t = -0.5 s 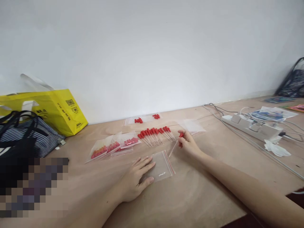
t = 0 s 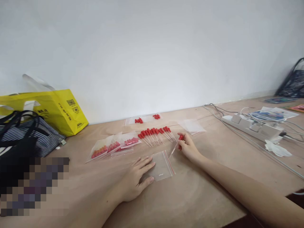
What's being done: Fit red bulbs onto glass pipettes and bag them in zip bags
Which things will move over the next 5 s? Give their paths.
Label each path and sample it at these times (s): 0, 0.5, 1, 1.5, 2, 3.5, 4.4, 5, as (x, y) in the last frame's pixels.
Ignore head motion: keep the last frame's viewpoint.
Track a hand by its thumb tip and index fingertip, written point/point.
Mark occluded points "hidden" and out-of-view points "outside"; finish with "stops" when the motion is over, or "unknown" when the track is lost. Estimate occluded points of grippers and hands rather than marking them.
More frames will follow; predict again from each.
glass pipette with red bulb: (177, 145) (165, 155) (156, 167) (157, 161) stops
glass pipette with red bulb: (171, 134) (171, 134) (171, 134) (171, 134) (172, 133) (174, 149) (158, 163) (158, 163)
left hand: (153, 179)/(156, 163) (153, 177)/(155, 159) (154, 178)/(157, 159) (145, 176)/(148, 161) (145, 178)/(149, 163) unknown
right hand: (178, 141)/(178, 135) (168, 152)/(170, 150) (163, 163)/(163, 163) (168, 154)/(168, 156) (167, 129)/(169, 129) (178, 141)/(180, 141) (170, 144)/(170, 145) (170, 126)/(171, 128)

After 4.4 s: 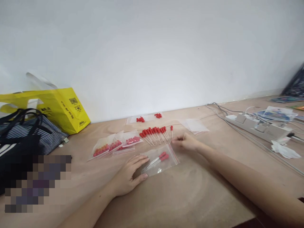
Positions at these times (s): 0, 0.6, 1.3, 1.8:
glass pipette with red bulb: (172, 132) (175, 132) (168, 156) (159, 166)
right hand: (172, 143)/(171, 144) (172, 125)/(173, 127) (175, 148)/(176, 147) (169, 161)/(172, 158)

